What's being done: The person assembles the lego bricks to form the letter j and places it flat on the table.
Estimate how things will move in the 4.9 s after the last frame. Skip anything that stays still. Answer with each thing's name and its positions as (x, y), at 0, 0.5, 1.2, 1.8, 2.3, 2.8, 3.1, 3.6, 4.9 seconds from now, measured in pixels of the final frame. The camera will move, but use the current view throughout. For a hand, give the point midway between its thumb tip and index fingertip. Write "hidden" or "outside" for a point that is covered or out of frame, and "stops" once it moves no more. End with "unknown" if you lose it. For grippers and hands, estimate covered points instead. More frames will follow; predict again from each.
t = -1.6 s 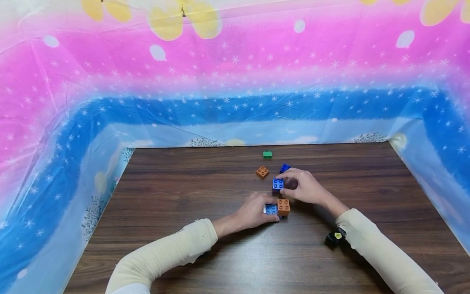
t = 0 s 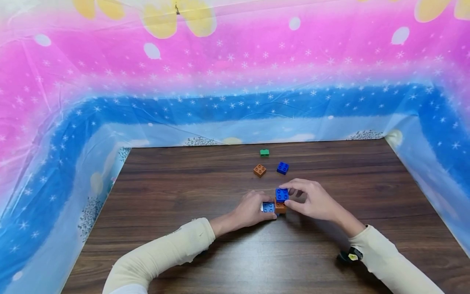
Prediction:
right hand: (276, 193) (275, 197) (275, 197) (274, 198) (275, 198) (274, 199) (275, 198) (280, 197) (281, 168)

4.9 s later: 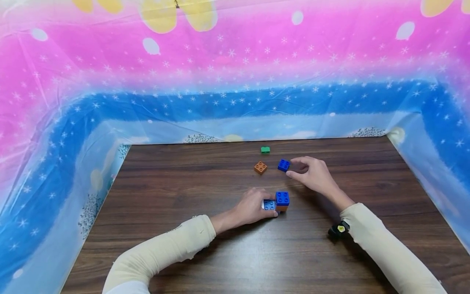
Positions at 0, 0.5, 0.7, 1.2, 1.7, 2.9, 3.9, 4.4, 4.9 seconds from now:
dark blue square lego brick: (283, 165) (284, 165) (284, 165) (284, 164) (285, 165) (287, 165) (287, 175) (285, 185) (285, 193)
right hand: (282, 166) (277, 163) (277, 163) (275, 163) (276, 164) (277, 164) (278, 174) (276, 183) (275, 191)

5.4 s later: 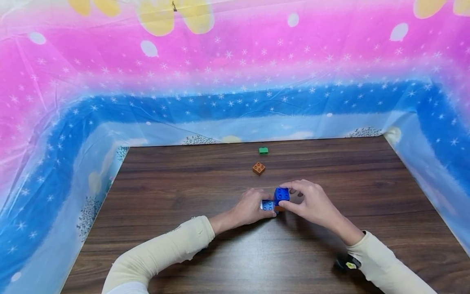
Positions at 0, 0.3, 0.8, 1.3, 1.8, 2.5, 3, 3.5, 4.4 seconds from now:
right hand: (273, 193) (272, 193) (273, 193) (273, 193) (273, 193) (273, 194) (272, 194) (273, 194) (282, 183)

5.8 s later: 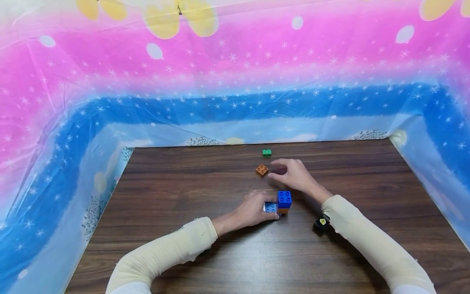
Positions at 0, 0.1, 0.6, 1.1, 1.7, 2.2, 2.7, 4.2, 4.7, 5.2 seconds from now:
orange square lego brick: (262, 171) (262, 171) (262, 169) (262, 169) (264, 169) (268, 166) (273, 166) (286, 175) (287, 184) (285, 192)
right hand: (264, 168) (262, 168) (256, 167) (254, 168) (257, 167) (261, 166) (266, 165) (278, 174) (278, 183) (279, 190)

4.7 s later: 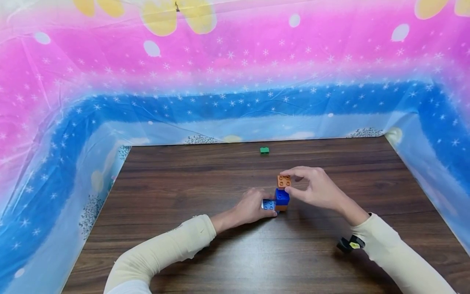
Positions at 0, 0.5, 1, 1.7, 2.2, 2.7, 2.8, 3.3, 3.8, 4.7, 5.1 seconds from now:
orange square lego brick: (284, 181) (283, 189) stops
right hand: (276, 180) (276, 187) (277, 190) stops

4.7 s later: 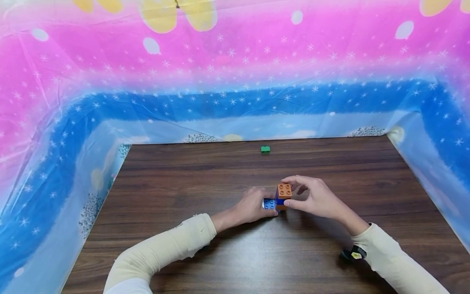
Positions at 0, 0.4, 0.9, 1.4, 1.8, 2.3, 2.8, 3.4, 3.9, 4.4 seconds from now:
dark blue square lego brick: (281, 203) (281, 203) (281, 203) (281, 201) (280, 194) (279, 187) (277, 181) (275, 176) stops
dark blue square lego brick: (281, 200) (281, 200) (281, 200) (281, 197) (279, 189) (278, 181) (276, 175) (274, 170) stops
orange square lego brick: (284, 190) (285, 191) (284, 190) (283, 187) (281, 178) (279, 171) (277, 166) (274, 163) stops
light blue, white and orange lego assembly: (270, 205) (270, 205) (270, 205) (269, 206) (269, 205) (268, 203) (268, 201) (266, 196) stops
left hand: (271, 203) (271, 203) (262, 201) (257, 200) (255, 198) (255, 195) (253, 192) (253, 188) stops
right hand: (277, 189) (277, 191) (277, 191) (276, 186) (276, 179) (274, 171) (271, 167) stops

